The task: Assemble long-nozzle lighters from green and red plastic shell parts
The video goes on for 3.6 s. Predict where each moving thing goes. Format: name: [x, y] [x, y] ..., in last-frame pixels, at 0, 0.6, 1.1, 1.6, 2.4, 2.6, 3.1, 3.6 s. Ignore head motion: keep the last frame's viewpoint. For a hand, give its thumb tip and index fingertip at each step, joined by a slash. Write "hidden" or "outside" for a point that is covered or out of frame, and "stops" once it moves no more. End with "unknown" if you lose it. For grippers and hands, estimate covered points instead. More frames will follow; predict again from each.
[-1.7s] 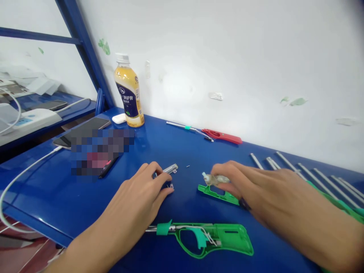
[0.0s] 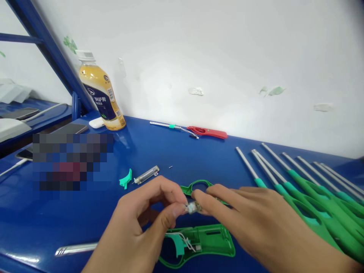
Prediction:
green lighter body with long metal nozzle: [179, 243] [179, 243] [179, 243] [188, 246] stops
clear fuel tank: [196, 207] [190, 216] [214, 205] [212, 226] [206, 223] stops
small pink valve lever: [186, 208] [181, 219] [199, 207] [200, 231] hidden hidden hidden hidden
left hand: [189, 196]/[184, 212] [189, 204]/[157, 227] [176, 208]/[182, 212] [182, 225]/[187, 237] [180, 223]/[187, 235] [179, 222]/[186, 235] [177, 225]/[186, 237] [174, 226]/[184, 240]
right hand: [231, 205]/[200, 203] [224, 225]/[190, 200] [244, 217]/[209, 207] [235, 221]/[224, 229] [230, 221]/[211, 224] [229, 221]/[211, 225] [229, 221]/[210, 225] [229, 218]/[209, 224]

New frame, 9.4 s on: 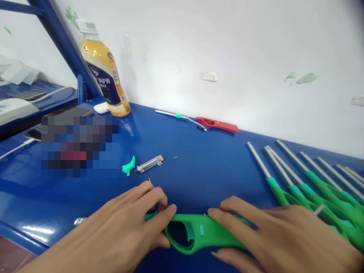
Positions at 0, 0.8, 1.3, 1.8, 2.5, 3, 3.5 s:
left hand: [145, 232]/[175, 211] [147, 228]/[173, 214] [137, 230]/[169, 219] [153, 232]/[168, 219] [127, 232]/[150, 217] [141, 214]/[155, 210] [140, 210]/[159, 203]
right hand: [230, 243]/[212, 215] [223, 236]/[213, 216] [229, 240]/[214, 218] [228, 239]/[211, 213] [230, 238]/[210, 214] [222, 238]/[214, 223] [221, 236]/[210, 212]

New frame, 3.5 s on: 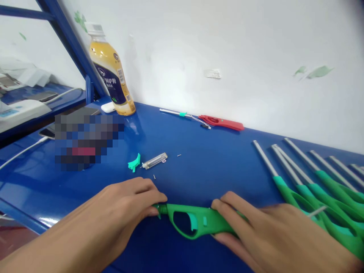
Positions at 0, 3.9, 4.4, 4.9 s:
green lighter body with long metal nozzle: [192, 221] hidden [232, 196] [196, 208]
green half-shell cover: [208, 221] hidden [281, 210] [224, 211]

